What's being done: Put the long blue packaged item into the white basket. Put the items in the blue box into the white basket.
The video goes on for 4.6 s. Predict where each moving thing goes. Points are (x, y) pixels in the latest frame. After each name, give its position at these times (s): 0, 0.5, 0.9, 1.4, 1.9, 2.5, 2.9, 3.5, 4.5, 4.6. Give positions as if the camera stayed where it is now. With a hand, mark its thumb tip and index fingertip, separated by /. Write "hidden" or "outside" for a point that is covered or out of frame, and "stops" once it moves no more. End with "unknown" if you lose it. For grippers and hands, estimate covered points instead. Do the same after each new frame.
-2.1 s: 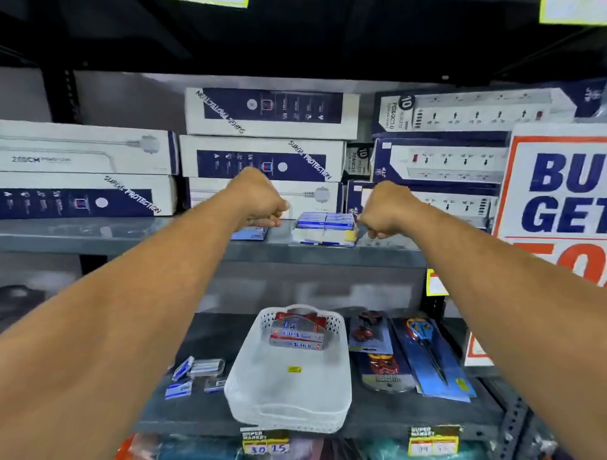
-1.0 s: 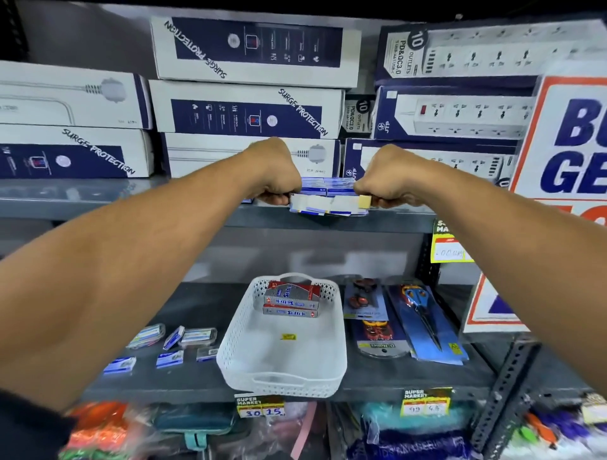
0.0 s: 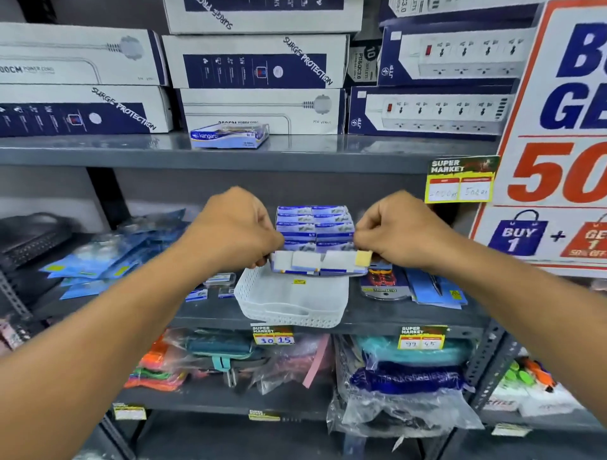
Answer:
long pack of blue staple boxes: (317, 239) (317, 259) (317, 283) (318, 296) (318, 297) (317, 293) stops
open blue Kangaro box: (230, 136) (230, 136) (230, 136) (230, 136) (230, 136) (230, 136) (230, 136) (228, 133) (224, 141) (214, 149)
left hand: (272, 239)/(271, 248) (285, 262)/(281, 270) (291, 278)/(294, 285) (293, 291)/(292, 294) (295, 298)/(294, 299) (296, 269)/(295, 277) (274, 212)/(273, 205) (199, 113)/(194, 119) (184, 131)/(176, 137) (175, 135)/(161, 140)
right hand: (353, 237)/(358, 250) (345, 263)/(354, 272) (336, 286)/(339, 286) (349, 298)/(346, 288) (351, 299)/(349, 286) (338, 276)/(342, 272) (322, 213)/(322, 216) (258, 118)/(264, 120) (264, 142)/(270, 139) (260, 148)/(268, 147)

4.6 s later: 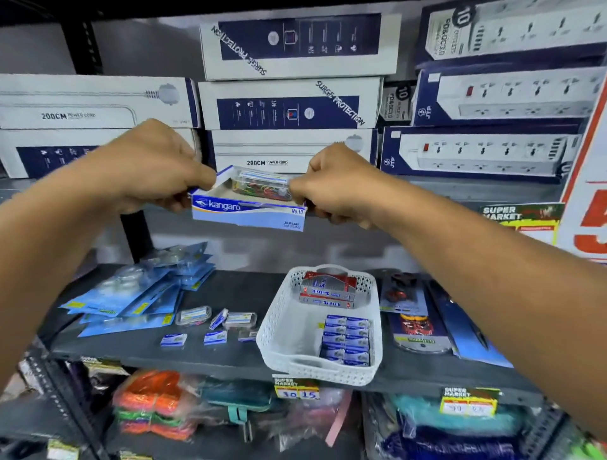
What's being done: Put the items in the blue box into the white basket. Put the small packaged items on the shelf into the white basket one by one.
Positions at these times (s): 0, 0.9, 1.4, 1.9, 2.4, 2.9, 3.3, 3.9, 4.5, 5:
open blue Kangaro box: (249, 199) (298, 312) (295, 331) (293, 330) (283, 328) stops
small blue staple box: (247, 336) (247, 336) (247, 336) (247, 336) (247, 336) (247, 336) (260, 323) (282, 303) (311, 314) (334, 343)
left hand: (209, 184)/(194, 189) (269, 312)/(269, 318) (269, 321)/(269, 317) (276, 318)/(273, 315) (229, 399)/(219, 373) (223, 407)/(217, 369) (221, 401)/(216, 368) (224, 390)/(215, 362) (224, 395)/(214, 363) (224, 398)/(214, 367)
right hand: (297, 197)/(307, 197) (324, 313)/(324, 313) (314, 338)/(316, 332) (307, 339)/(317, 340) (303, 321)/(304, 320) (244, 320)/(244, 315) (244, 332)/(240, 328) (288, 305)/(284, 300) (319, 319)/(313, 309) (342, 349)/(335, 337)

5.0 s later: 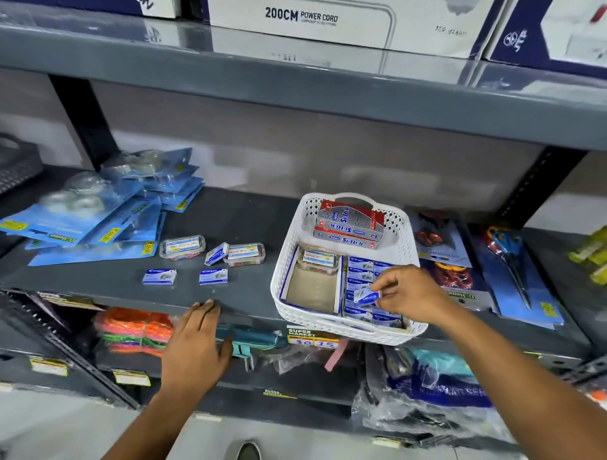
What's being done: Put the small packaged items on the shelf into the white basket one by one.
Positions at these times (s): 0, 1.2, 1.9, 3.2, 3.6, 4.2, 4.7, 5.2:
small blue staple box: (366, 297) (353, 295) (357, 296) hidden (358, 298) stops
small blue staple box: (213, 277) (213, 277) (213, 277) (266, 248) (391, 304) (384, 301) hidden hidden
small blue staple box: (216, 253) (216, 253) (216, 253) (216, 253) (216, 253) (216, 253) (214, 253) (239, 231)
left hand: (228, 347)/(215, 312) (230, 345)/(215, 308) (229, 347)/(215, 310) (224, 350)/(217, 309) (220, 335)/(217, 321) (225, 322)/(220, 315) (211, 320)/(215, 310) (212, 319)/(216, 310)
right hand: (376, 304)/(370, 292) (351, 303)/(349, 294) (355, 305)/(362, 297) (277, 256)/(274, 250) (406, 307)/(399, 300) (385, 299)/(382, 290) (221, 253)/(210, 249) (242, 240)/(231, 212)

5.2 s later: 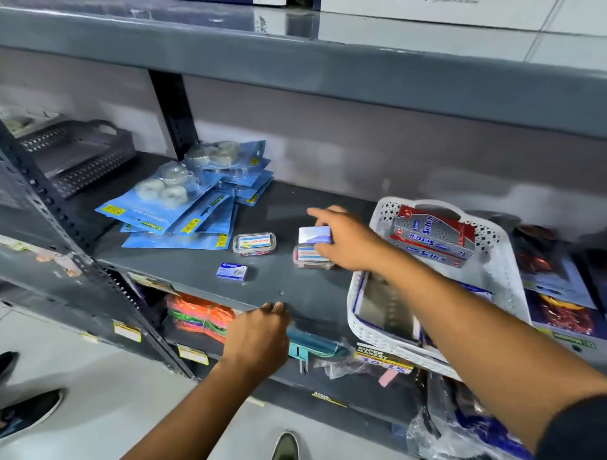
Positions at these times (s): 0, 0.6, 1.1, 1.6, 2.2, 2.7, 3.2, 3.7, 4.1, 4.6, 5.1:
small blue staple box: (315, 234) (471, 301) (462, 341) (449, 343) (447, 344) (447, 344) (447, 344) (447, 344) (447, 344) (447, 344) hidden
small blue staple box: (231, 271) (231, 271) (231, 271) (231, 271) (231, 271) (232, 271) (306, 244) (495, 356) (499, 357) (479, 355) hidden
left hand: (283, 325)/(287, 315) (284, 338)/(282, 326) (300, 331)/(295, 318) (299, 332)/(295, 316) (292, 331)/(292, 316) (272, 322)/(284, 305) (274, 331)/(286, 312) (263, 348)/(275, 331) (277, 336)/(287, 319) (279, 334)/(289, 318) (280, 324)/(291, 310)
right hand: (319, 245)/(308, 214) (472, 317)/(449, 286) (454, 324)/(470, 322) (452, 338)/(459, 345) (386, 267)/(383, 265) (241, 281)/(241, 269) (323, 256)/(319, 245) (519, 361)/(499, 345) (522, 367)/(513, 356) (495, 372)/(486, 359) (335, 253)/(328, 232)

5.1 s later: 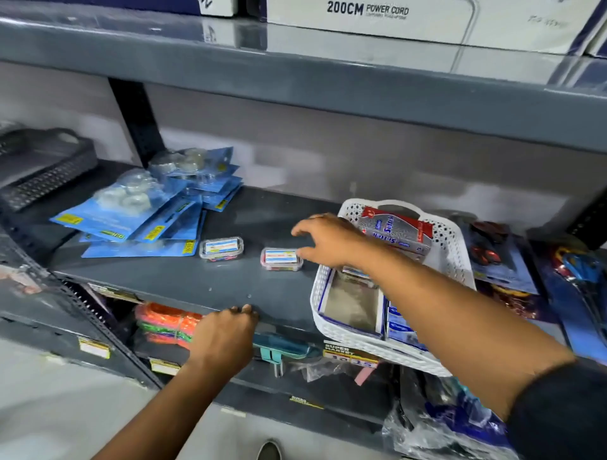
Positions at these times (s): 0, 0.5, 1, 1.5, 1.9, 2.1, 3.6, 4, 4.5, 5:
clear plastic case of clips: (282, 259) (290, 232) (358, 282) (354, 287) hidden hidden (349, 286) stops
clear plastic case of clips: (221, 248) (221, 248) (221, 248) (221, 248) (221, 248) (220, 248) (374, 291) (352, 297) (347, 306) (348, 306)
left hand: (244, 326)/(256, 311) (247, 322)/(252, 315) (242, 323)/(246, 321) (247, 324)/(250, 320) (243, 324)/(247, 318) (242, 321)/(245, 318) (251, 333)/(249, 324) stops
right hand: (298, 253)/(292, 233) (298, 249)/(292, 230) (362, 305)/(358, 280) (348, 285)/(351, 262) (250, 244)/(249, 227) (229, 260)/(224, 245) (357, 313)/(369, 275) (360, 296)/(368, 282) (351, 303)/(371, 304) (347, 299)/(356, 266)

